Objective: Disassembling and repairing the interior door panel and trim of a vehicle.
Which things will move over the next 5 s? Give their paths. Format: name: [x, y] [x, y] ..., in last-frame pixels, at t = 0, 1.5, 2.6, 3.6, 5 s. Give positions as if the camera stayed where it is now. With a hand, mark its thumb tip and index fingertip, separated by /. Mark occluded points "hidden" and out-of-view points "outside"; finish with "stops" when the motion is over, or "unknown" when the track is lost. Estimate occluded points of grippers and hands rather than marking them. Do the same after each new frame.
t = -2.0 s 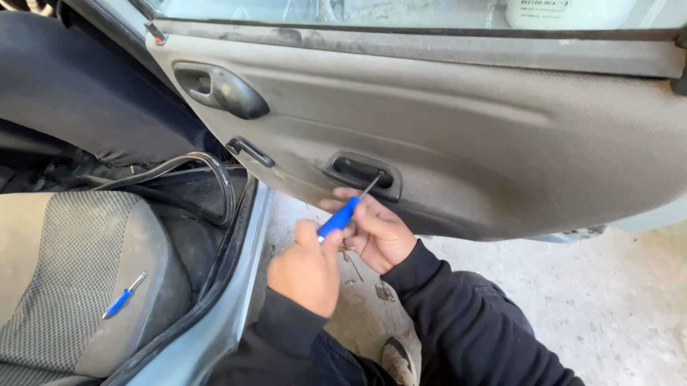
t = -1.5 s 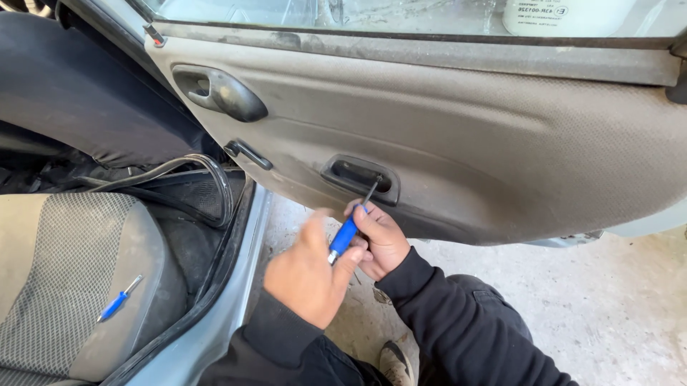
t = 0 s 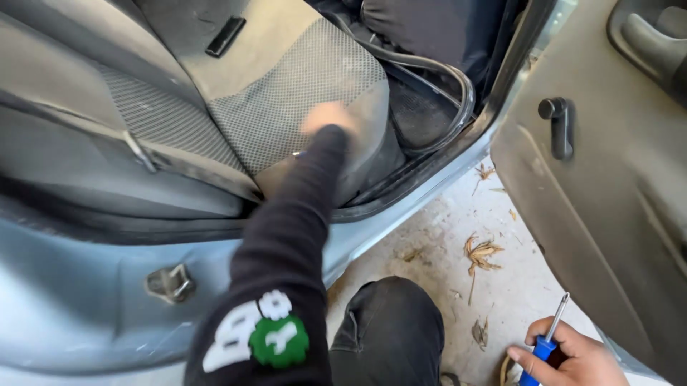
large blue-handled screwdriver: [544, 345] outside outside outside outside
left hand: [350, 116]/[344, 113] [665, 343]/outside [628, 319]/[668, 286] [624, 317]/[681, 288] [673, 307]/[624, 297]
right hand: [513, 353]/[531, 343] outside outside/[672, 274] outside/[679, 265] outside/[667, 274]

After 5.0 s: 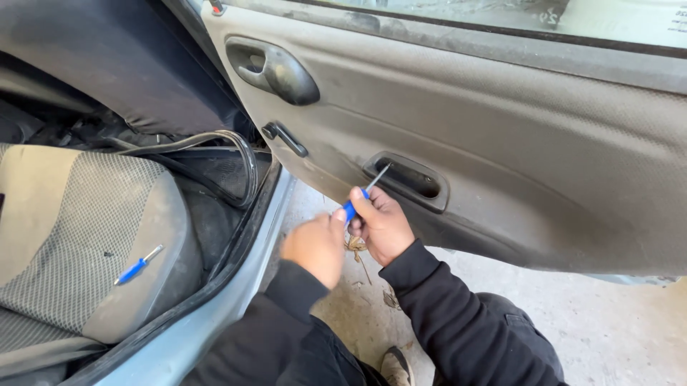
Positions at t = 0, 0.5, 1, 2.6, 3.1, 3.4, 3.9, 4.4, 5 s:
large blue-handled screwdriver: [357, 199] [355, 202] [358, 203] [355, 205] [357, 199] [359, 203] [354, 199] [358, 202] [352, 240]
left hand: [350, 217]/[330, 229] [343, 212]/[328, 225] [347, 235]/[333, 228] [342, 220]/[340, 230] [344, 221]/[337, 216] [346, 224]/[334, 209] [341, 219]/[323, 210] [355, 222]/[333, 219] [393, 168]/[388, 165]
right hand: [356, 191]/[351, 197] [362, 190]/[351, 195] [366, 190]/[356, 195] [363, 192]/[355, 196] [370, 184]/[355, 188] [362, 188]/[352, 193] [362, 196]/[353, 194] [363, 190]/[350, 189] [373, 230]/[374, 226]

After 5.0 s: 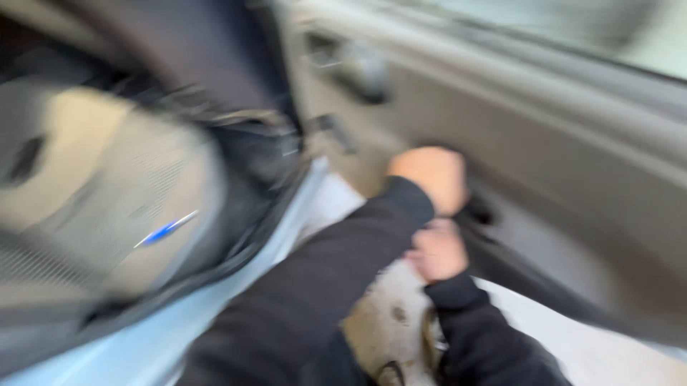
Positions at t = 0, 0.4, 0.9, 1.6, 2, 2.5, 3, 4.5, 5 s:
large blue-handled screwdriver: [398, 249] [386, 267] [367, 262] [391, 363] [366, 363] [445, 295] [455, 283] [490, 259] [488, 255]
dark plastic door pull cup: [472, 204] hidden hidden [478, 206] [483, 210] [479, 206] [479, 209] [486, 210] [480, 211]
left hand: [457, 186]/[450, 181] [265, 175]/[259, 183] [146, 197]/[137, 205] [475, 230]/[473, 218] [470, 230]/[472, 224] [460, 217]/[464, 209] [457, 213]/[460, 213] [473, 225]/[478, 215] [456, 208]/[453, 208]
right hand: [415, 243]/[417, 239] [370, 275]/[380, 271] [347, 271]/[357, 269] [391, 384]/[397, 371] [386, 377]/[385, 374] [424, 289]/[418, 295] [453, 270]/[443, 281] [487, 257]/[468, 280] [487, 258]/[463, 277]

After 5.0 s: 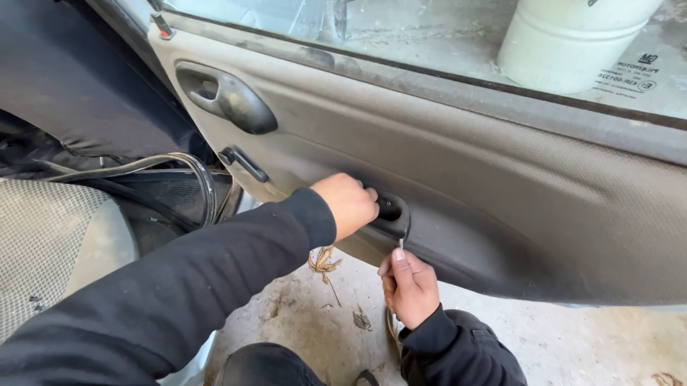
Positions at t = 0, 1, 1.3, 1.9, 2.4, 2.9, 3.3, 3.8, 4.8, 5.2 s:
large blue-handled screwdriver: [400, 249] [341, 279] [345, 278] [354, 277] [362, 276] [421, 234] [418, 204] [389, 167] [361, 346] [364, 368]
dark plastic door pull cup: [382, 210] [364, 214] [374, 207] [379, 209] [368, 207] [350, 217] [310, 223] [215, 201] [51, 288] [9, 310]
left hand: [361, 213]/[359, 213] [362, 225]/[365, 210] [379, 225]/[374, 215] [369, 218]/[366, 213] [355, 195]/[350, 225] [371, 218]/[352, 212] [398, 236]/[385, 219] [359, 217]/[336, 184] [249, 212]/[248, 193] [347, 261]/[347, 217]
right hand: [399, 252]/[384, 275] [338, 231]/[334, 256] [347, 235]/[345, 246] [343, 240]/[340, 256] [369, 252]/[357, 277] [400, 231]/[424, 237] [403, 208]/[422, 224] [357, 182]/[385, 206] [350, 366]/[362, 353] [368, 381]/[368, 367]

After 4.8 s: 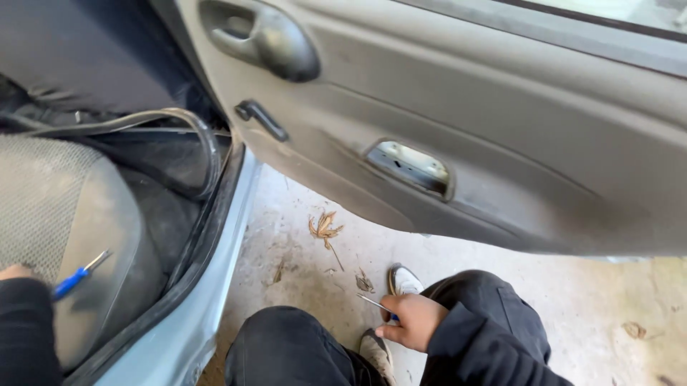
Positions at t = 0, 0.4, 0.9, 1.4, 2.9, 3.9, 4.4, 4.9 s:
large blue-handled screwdriver: [389, 314] [389, 334] [400, 326] [427, 316] [587, 296] [580, 297] [582, 296] [594, 296]
dark plastic door pull cup: [112, 265] [53, 289] hidden hidden hidden hidden hidden hidden
car door with grey panel: [445, 107] [452, 115] [469, 116] [479, 142] [499, 143] stops
left hand: [279, 182]/[274, 162] [392, 233]/[391, 189] [451, 213]/[430, 197] [449, 261]/[437, 220] [555, 265]/[553, 270] [550, 267]/[549, 269] [553, 269]/[554, 269] [549, 270]/[547, 273]
right hand: [380, 333]/[389, 321] [394, 346]/[392, 333] [405, 342]/[400, 327] [424, 310]/[425, 302] [617, 308]/[592, 303] [609, 303]/[596, 298] [612, 313]/[588, 298] [628, 321]/[628, 306]

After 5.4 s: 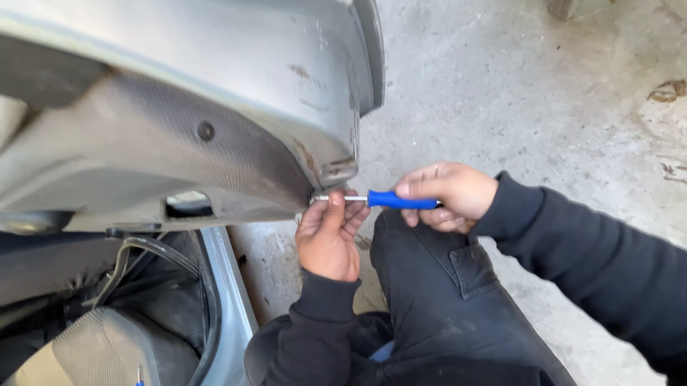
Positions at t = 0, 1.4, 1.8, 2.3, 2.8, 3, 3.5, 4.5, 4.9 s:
large blue-handled screwdriver: [377, 198] [382, 202] [380, 202] [382, 205] [379, 204] [380, 205] [382, 193] [417, 270] hidden
left hand: [333, 199]/[340, 199] [374, 198]/[377, 187] [370, 198]/[370, 186] [376, 200]/[373, 196] [368, 203]/[363, 189] [368, 199]/[367, 193] [367, 195]/[363, 183] [300, 249]/[302, 245] [132, 358]/[136, 358]
right hand: [400, 192]/[389, 195] [399, 218]/[393, 204] [399, 217]/[397, 202] [403, 212]/[394, 198] [401, 210]/[392, 200] [394, 226]/[392, 202] [410, 198]/[410, 184] [414, 276]/[416, 274] unknown

